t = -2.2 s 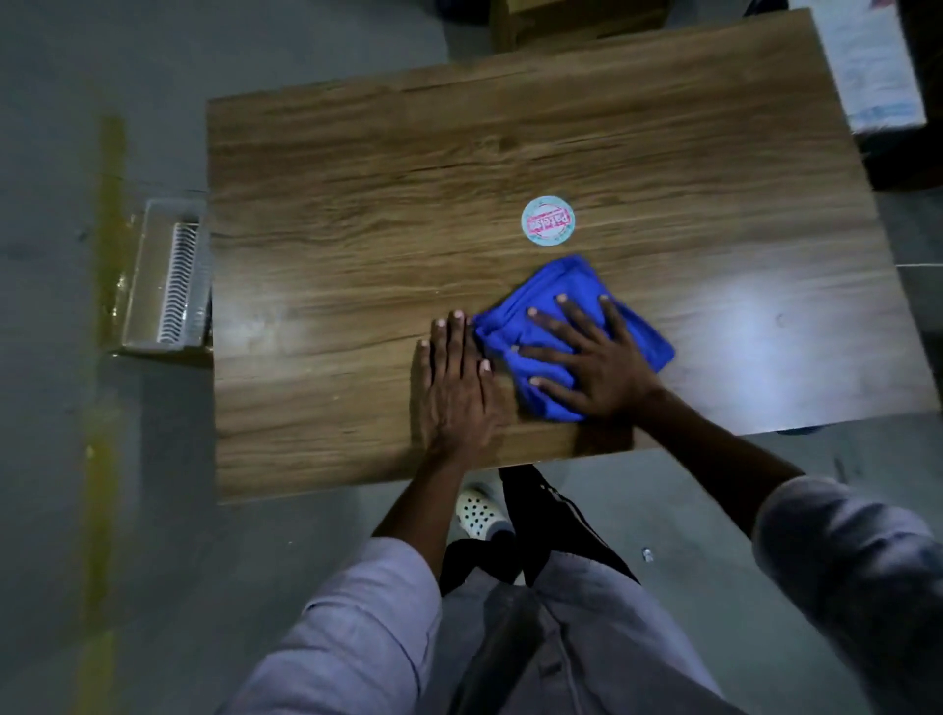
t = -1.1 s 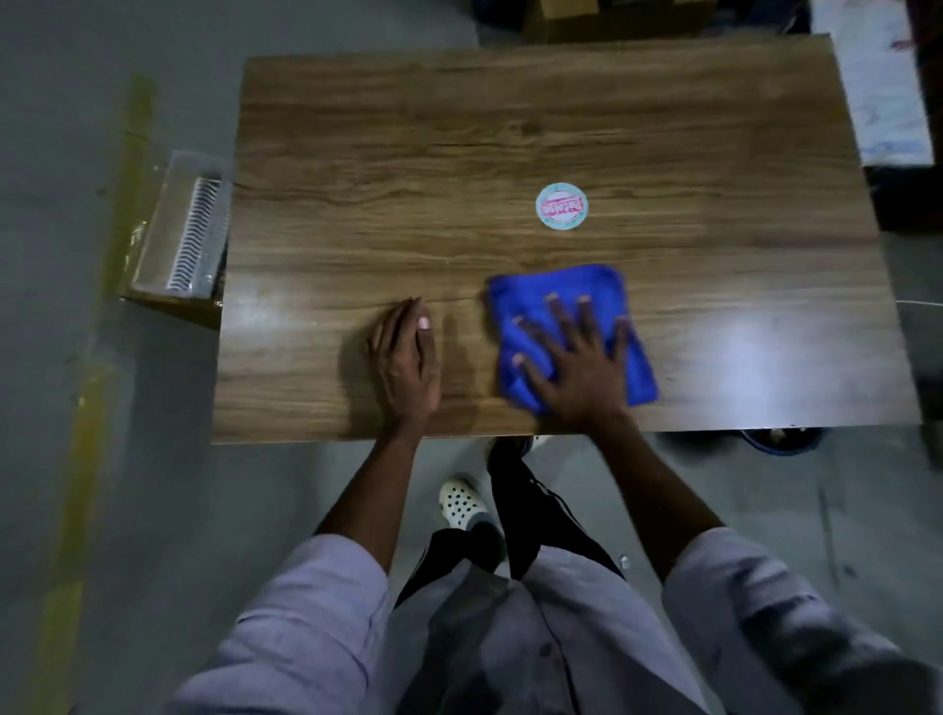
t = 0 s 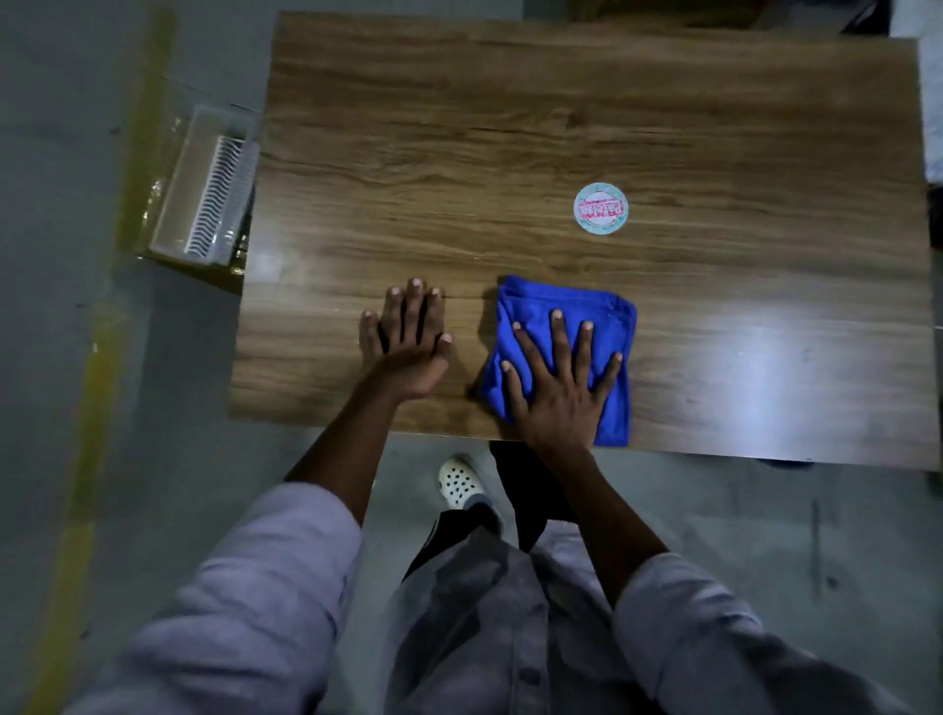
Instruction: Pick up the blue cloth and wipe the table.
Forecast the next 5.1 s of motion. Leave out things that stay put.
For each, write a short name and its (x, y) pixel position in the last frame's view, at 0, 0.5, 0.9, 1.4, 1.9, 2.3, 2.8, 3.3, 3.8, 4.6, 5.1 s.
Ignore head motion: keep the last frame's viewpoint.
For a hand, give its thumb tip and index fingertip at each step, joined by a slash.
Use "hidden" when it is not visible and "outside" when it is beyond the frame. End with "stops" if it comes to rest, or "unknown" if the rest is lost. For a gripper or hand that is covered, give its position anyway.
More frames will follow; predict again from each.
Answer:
blue cloth: (561, 358) (604, 306) (572, 375) (503, 404) (525, 241) (565, 369) (516, 357) (490, 308) (516, 221) (583, 145) (562, 108)
left hand: (442, 333)/(432, 292) (451, 343)/(434, 298) (431, 342)/(428, 306) (434, 338)/(418, 301) (431, 334)/(411, 295) (438, 337)/(414, 293) (427, 342)/(408, 292) (409, 289)/(396, 259) (431, 218)/(419, 182) (441, 141)/(433, 103) (443, 139)/(433, 98)
right hand: (513, 368)/(530, 327) (551, 310)/(569, 270) (521, 397)/(530, 356) (455, 429)/(459, 386) (473, 250)/(492, 216) (513, 382)/(531, 343) (474, 371)/(486, 330) (440, 320)/(457, 281) (463, 230)/(485, 194) (531, 146)/(558, 115) (512, 116)/(533, 85)

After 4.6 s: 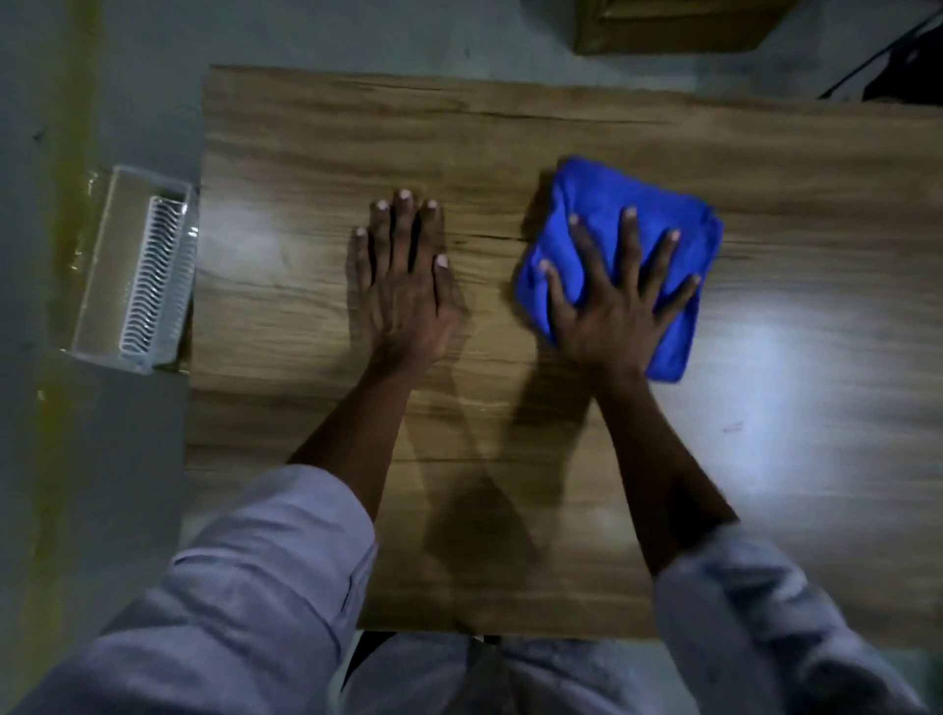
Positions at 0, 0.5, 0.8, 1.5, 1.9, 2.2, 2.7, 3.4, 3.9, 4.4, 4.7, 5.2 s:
blue cloth: (620, 268) (594, 217) (582, 173) (574, 172) (581, 223) (600, 140) (616, 137) (476, 155) (421, 148) (549, 123) (568, 167) (538, 180)
left hand: (435, 258)/(424, 206) (438, 259)/(424, 202) (438, 259)/(424, 202) (437, 260)/(426, 204) (435, 259)/(423, 200) (439, 258)/(422, 198) (439, 259)/(424, 196) (437, 260)/(419, 219) (432, 274)/(401, 241) (437, 270)/(407, 220) (434, 271)/(413, 250) (432, 275)/(405, 254)
right hand: (553, 267)/(588, 222) (528, 224)/(555, 179) (502, 188)/(543, 131) (488, 248)/(536, 143) (505, 243)/(546, 190) (525, 139)/(560, 107) (547, 109)/(592, 92) (421, 186)/(422, 134) (371, 191)/(366, 144) (485, 104)/(510, 62) (510, 182)/(525, 131) (486, 206)/(492, 154)

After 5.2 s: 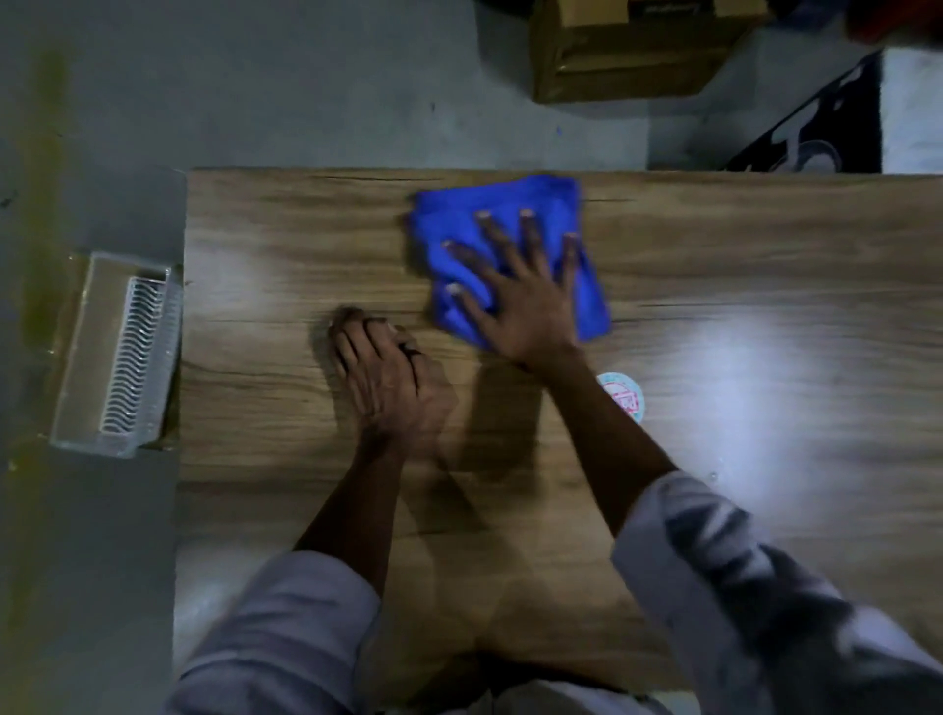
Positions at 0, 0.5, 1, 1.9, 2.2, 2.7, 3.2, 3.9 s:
blue cloth: (507, 261) (568, 316) (577, 393) (535, 468) (715, 509) (730, 563) (628, 629) (607, 590)
left hand: (412, 355)/(386, 334) (419, 352)/(393, 298) (410, 355)/(395, 295) (421, 462)/(403, 415) (432, 532)/(412, 480) (430, 578)/(414, 525) (377, 617)/(378, 568) (316, 625)/(307, 575)
right hand: (459, 287)/(462, 238) (521, 337)/(529, 285) (530, 424)/(532, 372) (479, 499)/(485, 447) (658, 475)/(698, 445) (671, 549)/(701, 503) (568, 630)/(592, 580) (539, 578)/(576, 533)

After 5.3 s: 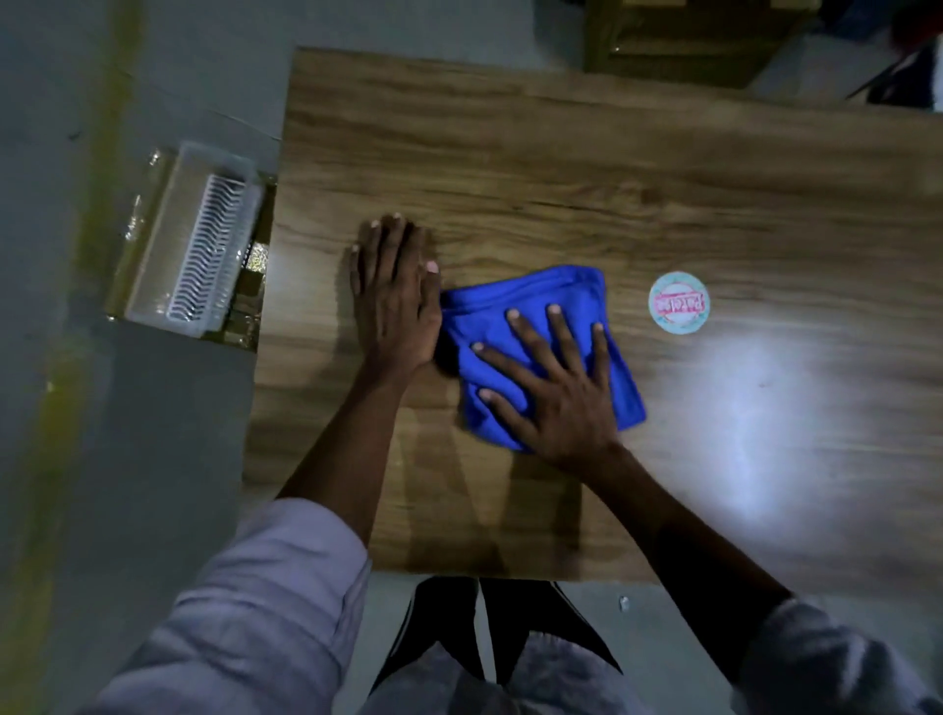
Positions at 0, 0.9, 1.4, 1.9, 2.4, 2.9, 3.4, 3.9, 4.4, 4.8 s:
blue cloth: (538, 357) (608, 229) (576, 291) (516, 297) (545, 297) (606, 332) (616, 375) (597, 498) (512, 460) (565, 426)
left hand: (424, 263)/(412, 230) (434, 267)/(404, 214) (430, 268)/(405, 214) (430, 267)/(408, 220) (427, 357)/(411, 304) (430, 351)/(414, 297) (428, 378)/(416, 329) (422, 418)/(413, 366) stops
right hand: (490, 389)/(489, 340) (549, 247)/(568, 204) (517, 315)/(532, 267) (461, 321)/(471, 271) (482, 298)/(501, 258) (545, 321)/(571, 285) (558, 364)/(585, 322) (532, 502)/(552, 449) (452, 471)/(466, 419) (498, 418)/(525, 375)

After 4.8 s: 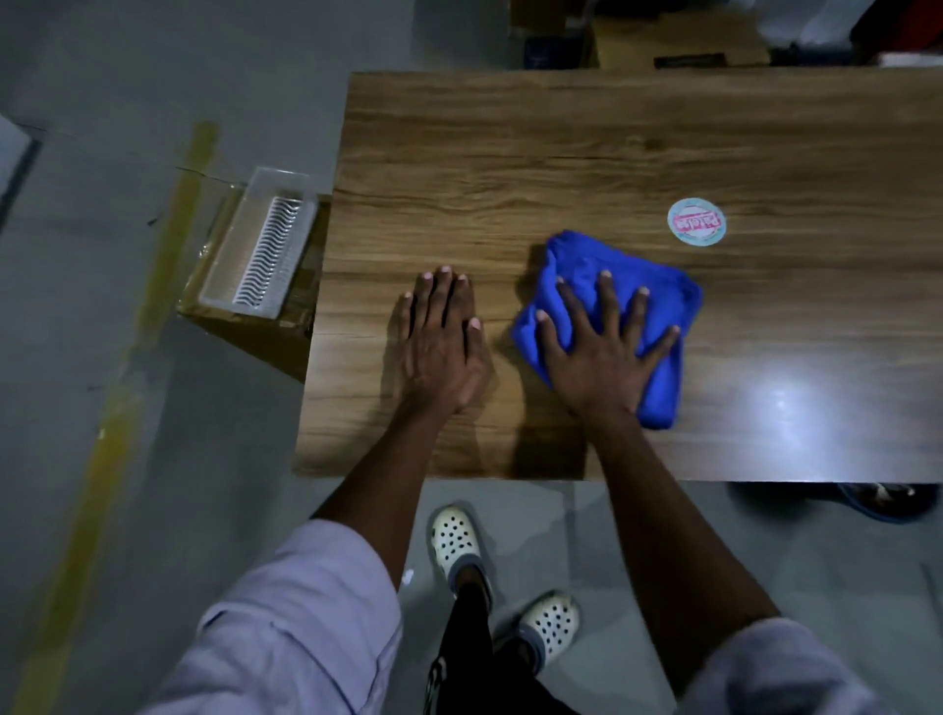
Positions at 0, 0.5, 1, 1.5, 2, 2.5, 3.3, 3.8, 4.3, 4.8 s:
blue cloth: (609, 326) (641, 368) (543, 420) (442, 398) (496, 318) (524, 329) (506, 330) (495, 389) (502, 400) (442, 425)
left hand: (470, 320)/(458, 283) (369, 356)/(351, 329) (317, 337)/(322, 346) (321, 325)/(319, 350) (344, 318)/(338, 357) (347, 316)/(338, 356) (346, 328)/(314, 326) (353, 340)/(331, 295) (356, 345)/(338, 303) (347, 341)/(335, 298)
right hand: (543, 323)/(564, 289) (575, 357)/(597, 324) (484, 430)/(506, 385) (387, 414)/(407, 368) (434, 317)/(470, 285) (457, 320)/(501, 288) (439, 324)/(480, 288) (426, 389)/(460, 346) (436, 404)/(472, 361) (382, 442)/(402, 393)

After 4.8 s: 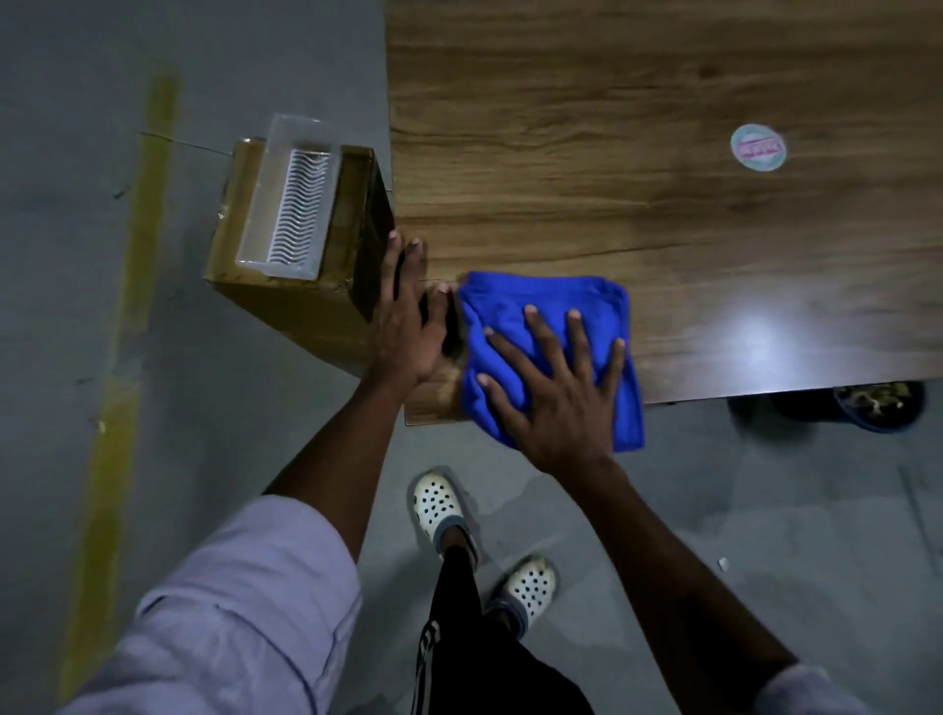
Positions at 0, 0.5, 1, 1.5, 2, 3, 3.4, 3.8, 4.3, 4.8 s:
blue cloth: (550, 358) (554, 341) (529, 272) (563, 206) (693, 226) (535, 150) (653, 74) (552, 83) (506, 36) (552, 58)
left hand: (442, 283)/(417, 241) (444, 286)/(419, 243) (445, 229)/(433, 185) (444, 199)/(433, 156) (455, 207)/(438, 155) (452, 116)/(442, 92) (462, 70)/(440, 41) (454, 67)/(438, 31) (454, 76)/(433, 32) (454, 66)/(434, 31)
right hand: (491, 381)/(501, 332) (492, 358)/(510, 311) (472, 294)/(485, 247) (503, 222)/(525, 178) (624, 221)/(655, 192) (482, 171)/(493, 133) (595, 76)/(619, 52) (508, 100)/(510, 69) (467, 49)/(471, 20) (504, 67)/(520, 35)

